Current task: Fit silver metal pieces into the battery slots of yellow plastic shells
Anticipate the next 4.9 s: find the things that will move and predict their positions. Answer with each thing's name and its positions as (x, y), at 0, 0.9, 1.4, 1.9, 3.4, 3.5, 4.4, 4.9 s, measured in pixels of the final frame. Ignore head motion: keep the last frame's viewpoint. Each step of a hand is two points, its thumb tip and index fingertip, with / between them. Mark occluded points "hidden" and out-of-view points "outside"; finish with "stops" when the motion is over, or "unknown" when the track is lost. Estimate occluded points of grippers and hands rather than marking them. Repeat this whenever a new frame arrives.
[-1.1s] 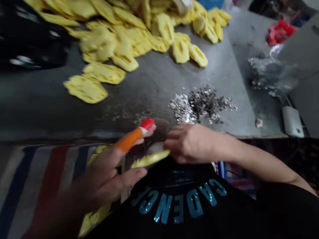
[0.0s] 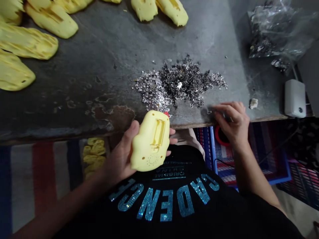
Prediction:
yellow plastic shell: (151, 141) (146, 142) (148, 142) (151, 146) (152, 147) (152, 147) (152, 159) (153, 161)
left hand: (134, 116)/(168, 124) (137, 119)/(168, 125) (143, 120)/(169, 126) (147, 122)/(172, 124) (150, 123)/(174, 125) (151, 123)/(174, 125) (155, 128)/(185, 134) (157, 129)/(186, 133)
right hand: (212, 111)/(209, 107) (200, 108)/(199, 109) (206, 105)/(205, 103) (204, 107)/(201, 105) (210, 102)/(206, 100) (205, 104)/(201, 104) (177, 137)/(173, 136) (183, 136)/(172, 137)

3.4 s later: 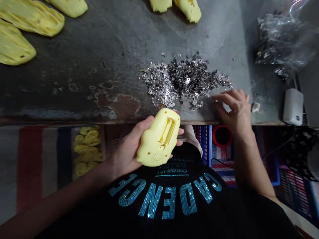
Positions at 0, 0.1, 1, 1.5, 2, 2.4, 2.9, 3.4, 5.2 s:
yellow plastic shell: (159, 137) (159, 138) (166, 146) (167, 147) (169, 149) (168, 156) (169, 171) (174, 190) (184, 139)
small silver metal piece: hidden hidden (178, 127) (181, 128) (181, 129) (180, 137) (185, 156) (192, 180) hidden
left hand: (156, 115)/(177, 120) (156, 115)/(178, 120) (161, 120)/(188, 129) (163, 121)/(190, 129) (162, 124)/(189, 129) (162, 130)/(190, 132) (168, 146)/(195, 147) (175, 174)/(197, 151) (180, 154)/(185, 107)
right hand: (214, 102)/(210, 99) (209, 103)/(205, 102) (183, 131)/(179, 129) (187, 131)/(178, 130) (190, 131)/(178, 132) (191, 138)/(178, 141) (199, 154)/(183, 160) (207, 178)/(194, 189) (200, 130)/(198, 128)

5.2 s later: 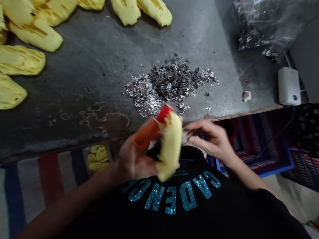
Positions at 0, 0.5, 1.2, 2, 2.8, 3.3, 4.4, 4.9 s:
yellow plastic shell: (170, 146) (159, 129) (157, 140) (159, 142) (161, 145) (101, 139) (150, 153) (151, 152)
small silver metal piece: hidden hidden hidden hidden hidden (173, 112) (153, 139) (154, 140)
left hand: (169, 162)/(167, 114) (139, 123)/(174, 118) (137, 130)/(172, 128) (139, 132)/(173, 127) (154, 167)/(163, 134) (77, 154)/(105, 125) (129, 153)/(157, 130) (137, 153)/(150, 134)
right hand: (190, 133)/(189, 130) (210, 110)/(209, 108) (173, 133)/(164, 138) (177, 135)/(165, 140) (168, 143)/(160, 125) (173, 116)/(170, 115) (156, 138)/(157, 143) (157, 138)/(157, 143)

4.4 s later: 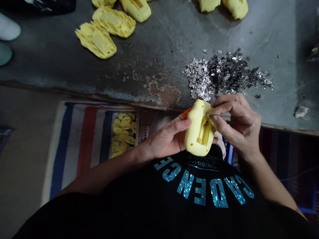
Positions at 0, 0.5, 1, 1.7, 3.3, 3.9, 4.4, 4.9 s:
yellow plastic shell: (97, 40) (97, 40) (97, 40) (97, 40) (151, 142) (195, 117) (203, 126) (198, 132)
small silver metal piece: (209, 116) (206, 118) (202, 119) hidden hidden hidden hidden hidden
small silver metal piece: hidden hidden hidden hidden hidden (227, 103) (221, 112) (214, 113)
left hand: (192, 119)/(206, 112) (194, 123)/(200, 113) (190, 121)/(201, 114) (188, 121)/(203, 114) (155, 153)/(163, 132) (190, 97)/(207, 109) (201, 105)/(218, 116) (200, 106)/(220, 123)
right hand: (212, 117)/(212, 121) (209, 118)/(210, 122) (206, 122)/(201, 119) (203, 125)/(201, 106) (153, 144)/(153, 137) (229, 102)/(229, 103) (225, 117)/(224, 116) (217, 118)/(212, 116)

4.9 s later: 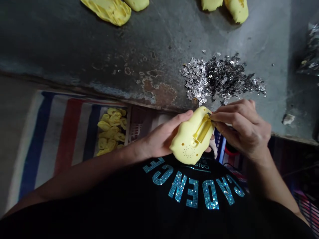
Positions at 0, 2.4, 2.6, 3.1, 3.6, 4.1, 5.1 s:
yellow plastic shell: (192, 135) (156, 96) (165, 99) (179, 107) (191, 120) (194, 132) (193, 134)
small silver metal piece: hidden hidden hidden hidden (209, 122) (202, 120) hidden
left hand: (195, 109)/(215, 127) (163, 130)/(156, 86) (158, 106)/(171, 90) (172, 111)/(185, 97) (182, 118)/(195, 110) (186, 127)/(201, 114) (186, 124)/(202, 120)
right hand: (212, 122)/(207, 119) (196, 123)/(195, 121) (211, 102)/(205, 100) (210, 119)/(209, 119) (209, 121)/(211, 124) (204, 121)/(205, 126) (206, 122)/(205, 111)

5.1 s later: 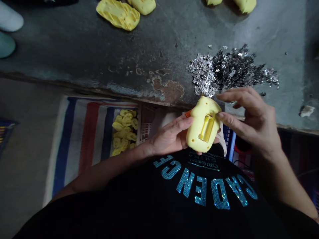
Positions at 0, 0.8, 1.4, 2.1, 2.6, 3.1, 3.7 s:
yellow plastic shell: (203, 124) (211, 130) (191, 112) (203, 115) (203, 121) stops
small silver metal piece: hidden hidden (223, 97) (216, 109) (211, 114) (218, 111) (212, 115)
left hand: (195, 116)/(211, 113) (208, 132)/(209, 133) (184, 110)/(191, 95) (193, 107)/(210, 106) (193, 111)/(209, 112) (192, 113)/(209, 112) (192, 114)/(208, 112)
right hand: (215, 115)/(214, 104) (217, 130)/(228, 112) (225, 99)/(222, 100) (219, 112)/(221, 111) (215, 115)/(212, 114) (221, 113)/(218, 111) (222, 119)/(212, 117)

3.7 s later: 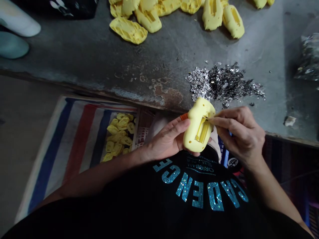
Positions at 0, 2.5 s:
yellow plastic shell: (199, 125) (158, 81)
left hand: (189, 118)/(203, 117) (158, 89)/(159, 73)
right hand: (215, 124)/(206, 122) (162, 106)/(146, 45)

